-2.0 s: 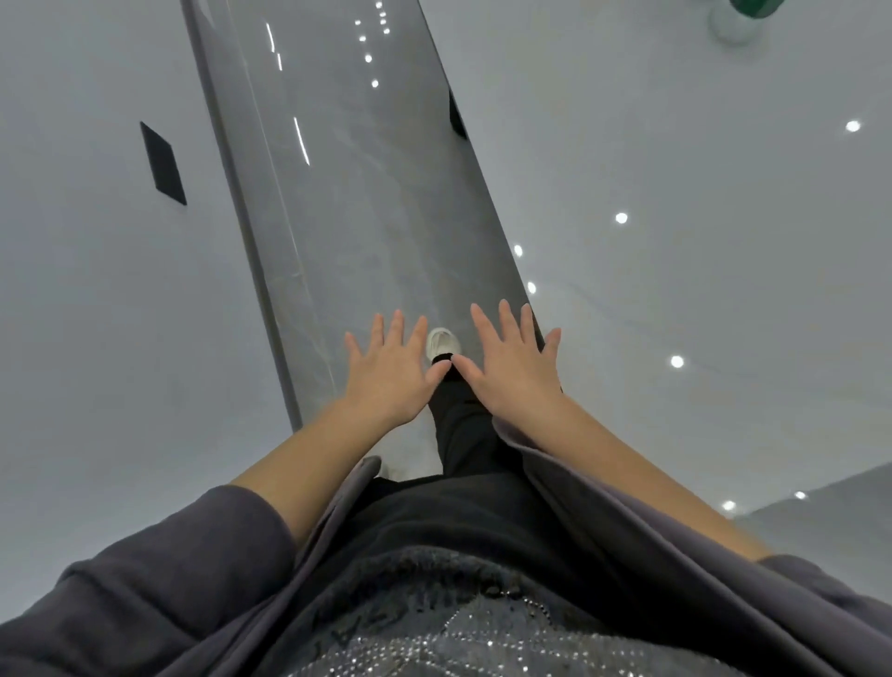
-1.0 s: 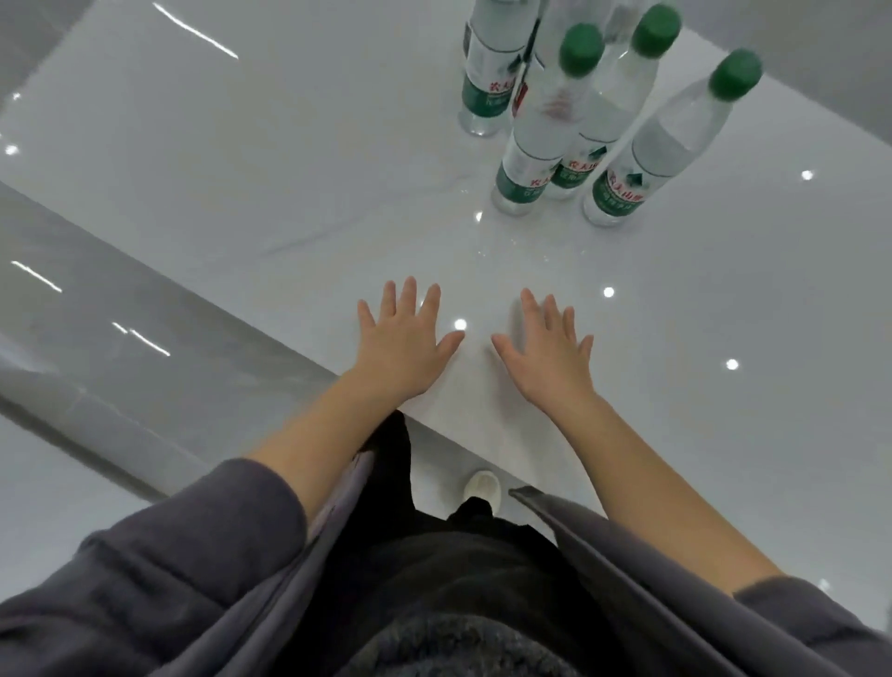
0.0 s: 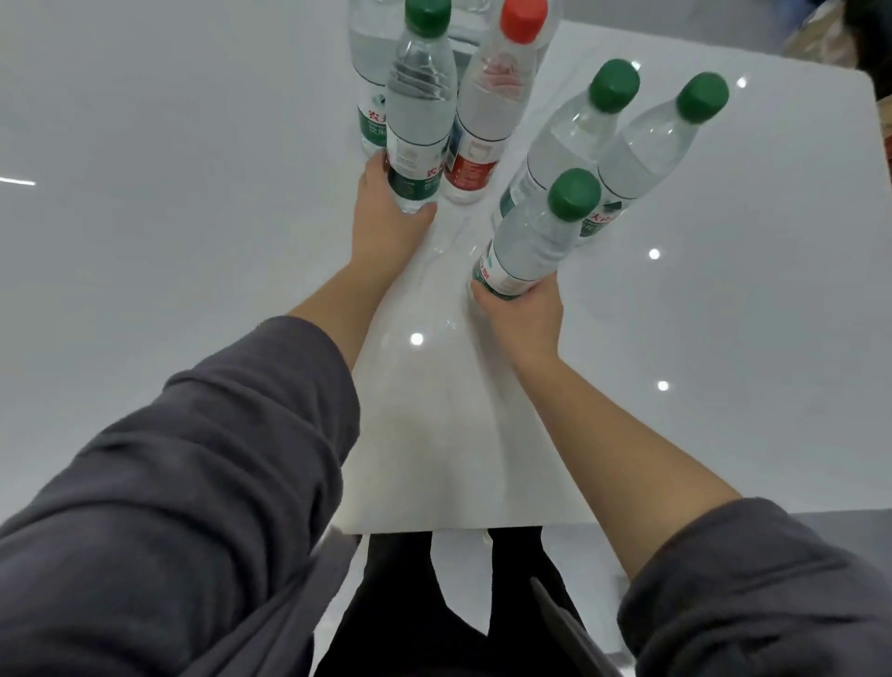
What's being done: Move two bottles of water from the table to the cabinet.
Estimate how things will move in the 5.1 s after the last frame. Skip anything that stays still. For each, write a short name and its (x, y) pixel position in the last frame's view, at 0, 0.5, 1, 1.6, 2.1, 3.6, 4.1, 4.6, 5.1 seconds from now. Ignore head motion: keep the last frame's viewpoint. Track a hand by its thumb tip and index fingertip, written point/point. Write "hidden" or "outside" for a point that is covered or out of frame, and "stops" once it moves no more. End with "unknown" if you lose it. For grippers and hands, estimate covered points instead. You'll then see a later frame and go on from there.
green-capped water bottle: (531, 240) (529, 255) (586, 368) outside outside hidden hidden hidden hidden
green-capped water bottle: (420, 112) (417, 191) (494, 313) outside outside hidden hidden hidden hidden
left hand: (435, 204)/(387, 159) (439, 259)/(404, 223) (513, 376)/(490, 333) outside outside unknown
right hand: (471, 277)/(510, 264) (477, 297)/(507, 261) (537, 393)/(562, 363) outside outside unknown

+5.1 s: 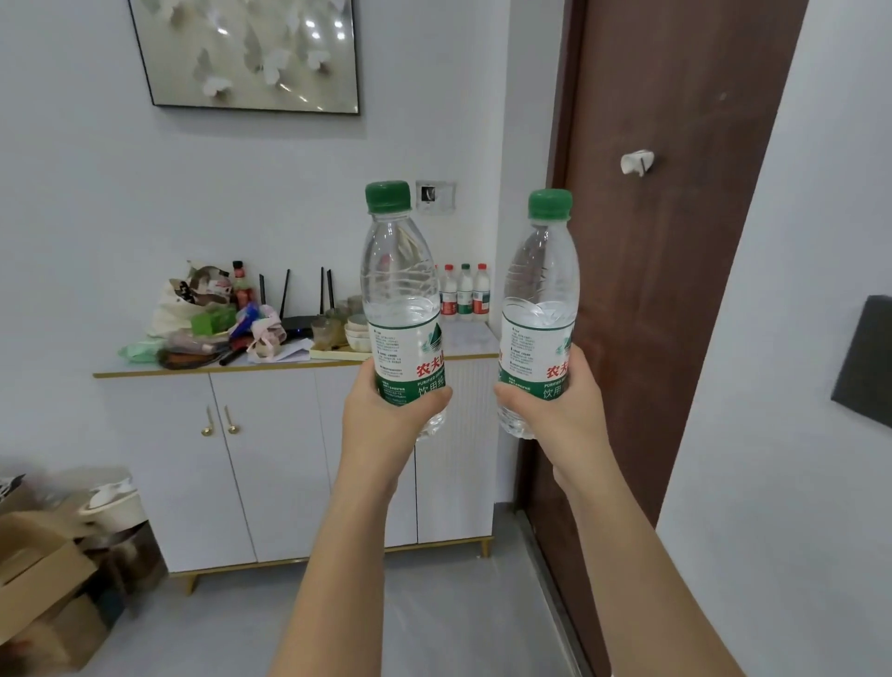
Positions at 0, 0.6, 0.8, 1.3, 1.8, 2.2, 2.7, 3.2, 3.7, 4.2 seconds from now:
green-capped water bottle: (537, 317) (498, 304) (493, 297) (493, 284) (487, 299) (482, 307) (482, 307) (485, 302) stops
green-capped water bottle: (403, 310) (411, 302) (422, 297) (437, 286) (446, 299) (454, 309) (458, 309) (463, 301) stops
left hand: (451, 394)/(417, 354) (439, 355)/(417, 329) (446, 340)/(426, 318) (457, 318)/(440, 303) (459, 323)/(447, 312) (461, 328)/(453, 320) (465, 329)/(459, 322) (469, 321)/(458, 309) stops
right hand: (492, 387)/(529, 336) (468, 351)/(494, 319) (468, 336)/(492, 308) (476, 314)/(492, 292) (472, 320)/(486, 306) (469, 324)/(481, 313) (467, 324)/(481, 315) (473, 318)/(489, 312) stops

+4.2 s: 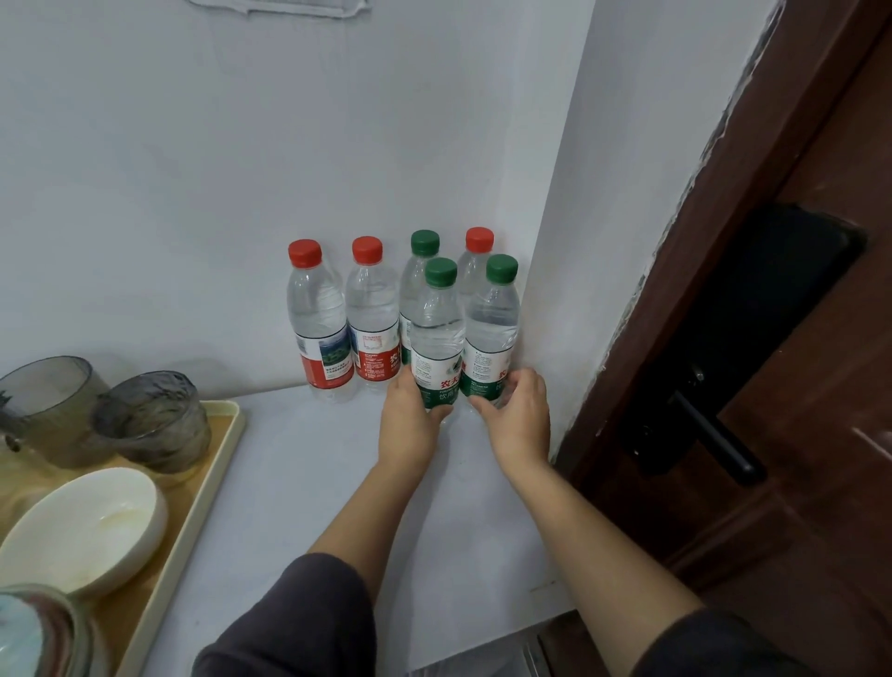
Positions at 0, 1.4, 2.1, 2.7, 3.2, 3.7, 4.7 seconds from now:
left hand: (450, 412)/(422, 367) outside unknown
right hand: (471, 398)/(504, 385) outside outside unknown

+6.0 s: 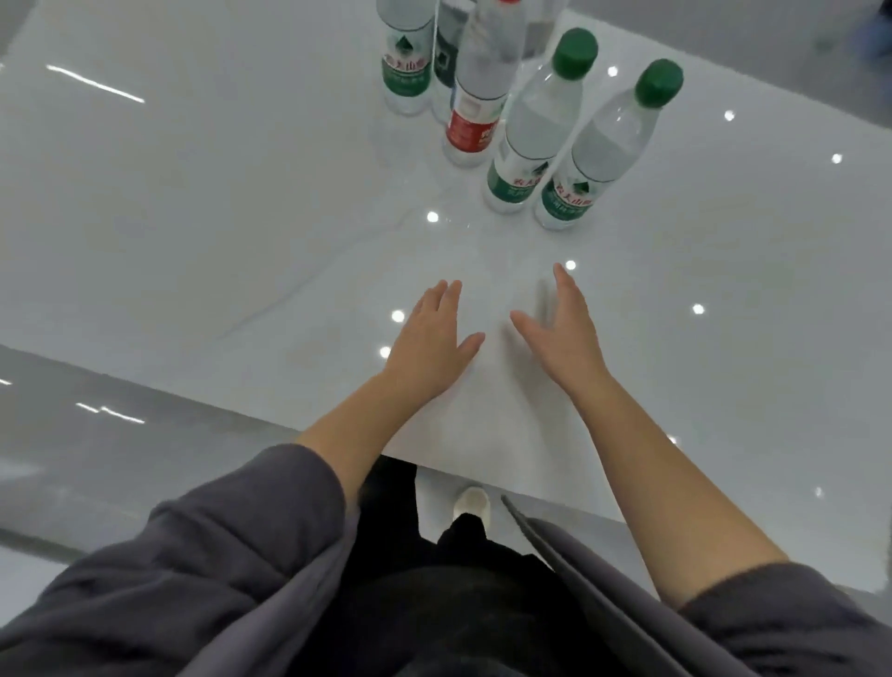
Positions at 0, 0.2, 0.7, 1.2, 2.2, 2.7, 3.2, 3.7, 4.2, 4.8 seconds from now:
green-capped water bottle: (537, 128) (537, 128) (532, 154) (520, 235) outside hidden hidden hidden hidden hidden
green-capped water bottle: (604, 149) (604, 149) (606, 188) (578, 271) outside hidden hidden hidden hidden hidden
left hand: (479, 331)/(451, 279) (494, 266)/(463, 205) (518, 215)/(508, 174) (507, 285)/(502, 246) outside unknown
right hand: (513, 310)/(558, 265) (526, 261)/(586, 228) (533, 230)/(574, 213) (517, 289)/(547, 279) outside unknown

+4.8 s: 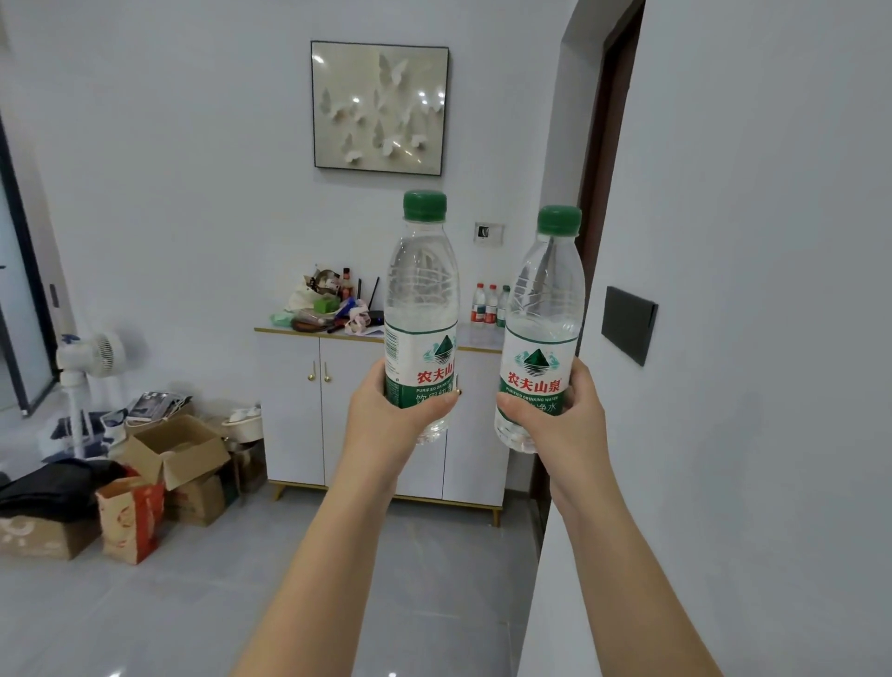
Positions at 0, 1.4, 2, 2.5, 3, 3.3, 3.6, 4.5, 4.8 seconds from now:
green-capped water bottle: (421, 318) (433, 303) (458, 291) (472, 307) (477, 327) (477, 331) (477, 329) (476, 325) (478, 321)
green-capped water bottle: (541, 331) (503, 309) (511, 294) (512, 312) (504, 329) (501, 336) (498, 332) (493, 325) (494, 320)
left hand: (459, 395)/(429, 356) (445, 324)/(436, 311) (470, 307)/(462, 296) (479, 316)/(473, 307) (480, 331)/(475, 324) (480, 335)/(475, 328) (482, 332)/(476, 326) (479, 329)/(476, 320) (481, 326)/(476, 318)
right hand: (495, 396)/(540, 348) (468, 326)/(487, 304) (486, 306)/(502, 288) (491, 318)/(506, 306) (488, 328)/(500, 319) (486, 335)/(497, 326) (485, 331)/(496, 324) (485, 326)/(491, 327) (487, 323)/(493, 324)

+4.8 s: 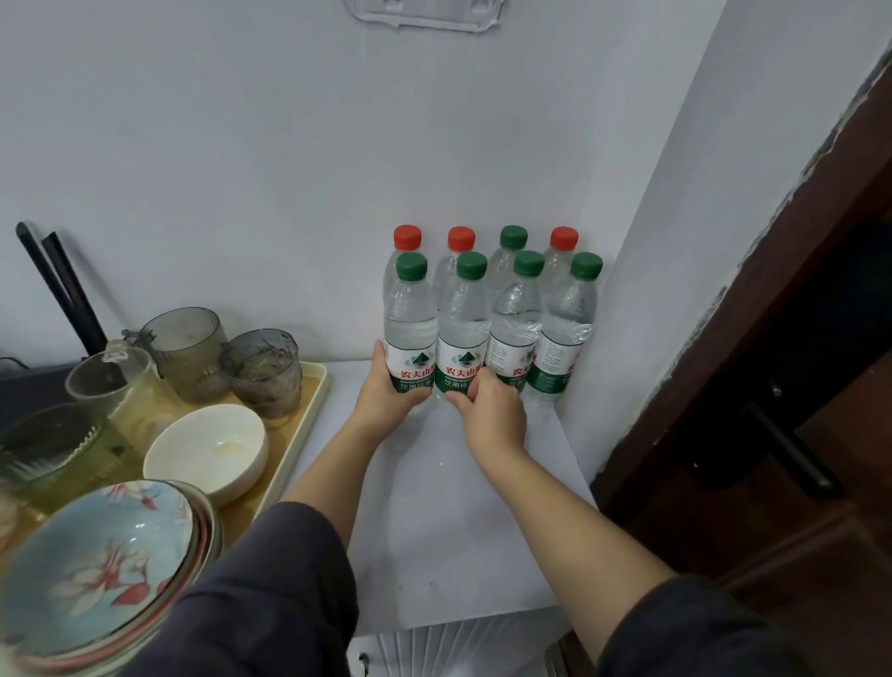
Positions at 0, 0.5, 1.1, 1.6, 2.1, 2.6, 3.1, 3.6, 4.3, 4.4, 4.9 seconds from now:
left hand: (429, 398)/(405, 355) (461, 532)/(402, 475) outside outside outside unknown
right hand: (452, 389)/(474, 397) (496, 521)/(507, 450) outside outside outside unknown

